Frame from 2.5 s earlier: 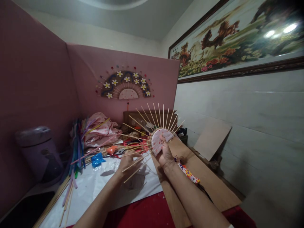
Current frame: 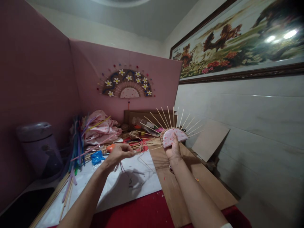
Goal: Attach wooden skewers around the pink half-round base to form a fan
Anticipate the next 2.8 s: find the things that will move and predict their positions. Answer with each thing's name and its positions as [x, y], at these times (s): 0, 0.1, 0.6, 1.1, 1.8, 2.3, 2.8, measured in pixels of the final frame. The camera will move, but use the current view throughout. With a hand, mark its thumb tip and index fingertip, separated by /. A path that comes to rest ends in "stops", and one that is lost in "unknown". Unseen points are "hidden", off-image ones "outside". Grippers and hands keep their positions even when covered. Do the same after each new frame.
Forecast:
pink half-round fan base with wooden skewers: [174, 137] [175, 137] [181, 137] [176, 135] [174, 135] [173, 135] [168, 137]
thin beige twine: [127, 161] [130, 160] [110, 159] [132, 162] [127, 164] [130, 158] [114, 173]
left hand: [136, 153]/[133, 155] [138, 161]/[136, 162] [112, 157]/[110, 156] [146, 146]/[148, 145] [139, 142]/[141, 144] [140, 146]/[140, 148] [151, 161]/[149, 165]
right hand: [173, 133]/[169, 131] [175, 132]/[171, 131] [181, 133]/[178, 132] [176, 131]/[171, 129] [173, 132]/[168, 129] [172, 132]/[168, 130] [170, 133]/[164, 130]

